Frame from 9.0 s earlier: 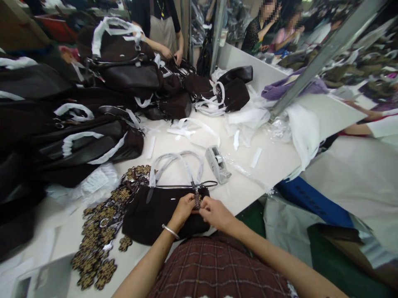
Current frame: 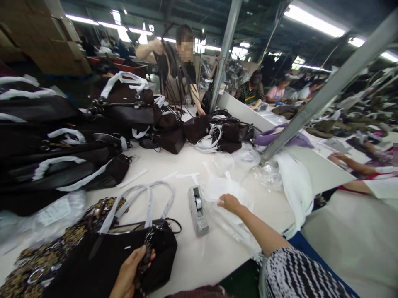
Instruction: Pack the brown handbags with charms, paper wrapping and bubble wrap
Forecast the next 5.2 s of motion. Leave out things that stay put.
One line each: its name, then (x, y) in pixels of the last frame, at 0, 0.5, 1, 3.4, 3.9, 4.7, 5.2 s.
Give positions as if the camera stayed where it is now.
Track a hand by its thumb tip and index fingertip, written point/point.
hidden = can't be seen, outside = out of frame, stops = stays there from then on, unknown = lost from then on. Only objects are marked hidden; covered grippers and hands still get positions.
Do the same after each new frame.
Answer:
flower charm with chain: (146, 258) (150, 248) (150, 249) hidden (150, 244) (117, 262) (118, 255)
white wrapping paper sheet: hidden hidden hidden (176, 184) (200, 182) outside outside
pile of white wrapping sheets and strips: (229, 203) (231, 206) (219, 215) (198, 231) stops
right hand: (220, 203)/(220, 201) (234, 182)/(232, 186) (208, 196)/(205, 194) (171, 182)/(169, 184) (207, 175)/(210, 180) outside outside/(111, 294)

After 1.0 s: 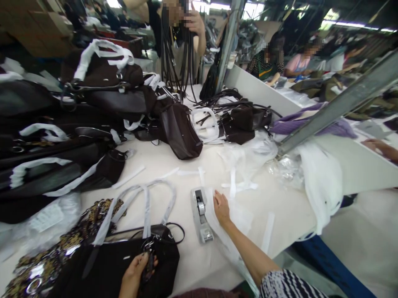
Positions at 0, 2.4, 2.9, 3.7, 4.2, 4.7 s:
flower charm with chain: (149, 261) hidden (148, 257) (108, 288) (105, 284) (103, 282)
white wrapping paper sheet: hidden (176, 184) (204, 182) outside outside outside
pile of white wrapping sheets and strips: (227, 223) (202, 244) stops
right hand: (213, 198)/(210, 195) (171, 182)/(168, 184) (211, 174)/(215, 179) outside outside (113, 280)/(116, 277)

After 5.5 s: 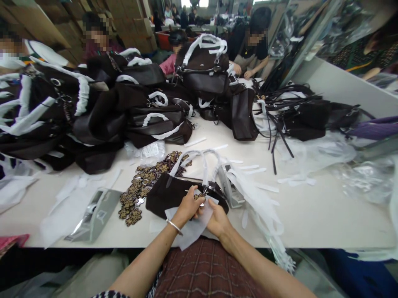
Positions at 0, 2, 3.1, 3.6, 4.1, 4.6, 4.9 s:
white wrapping paper sheet: (192, 223) (189, 224) (191, 212) (187, 219) (186, 217) (179, 212) (179, 209)
left hand: (204, 199)/(199, 188) (198, 213)/(201, 211) (202, 198)/(201, 202) (200, 201)/(198, 200) (197, 205)/(198, 202) (174, 210)/(177, 207) (173, 209)/(177, 201)
right hand: (205, 196)/(203, 202) (198, 196)/(203, 201) (214, 210)/(207, 192) (200, 199)/(198, 202) (199, 198)/(190, 187) (198, 196)/(195, 193) (193, 199)/(191, 197)

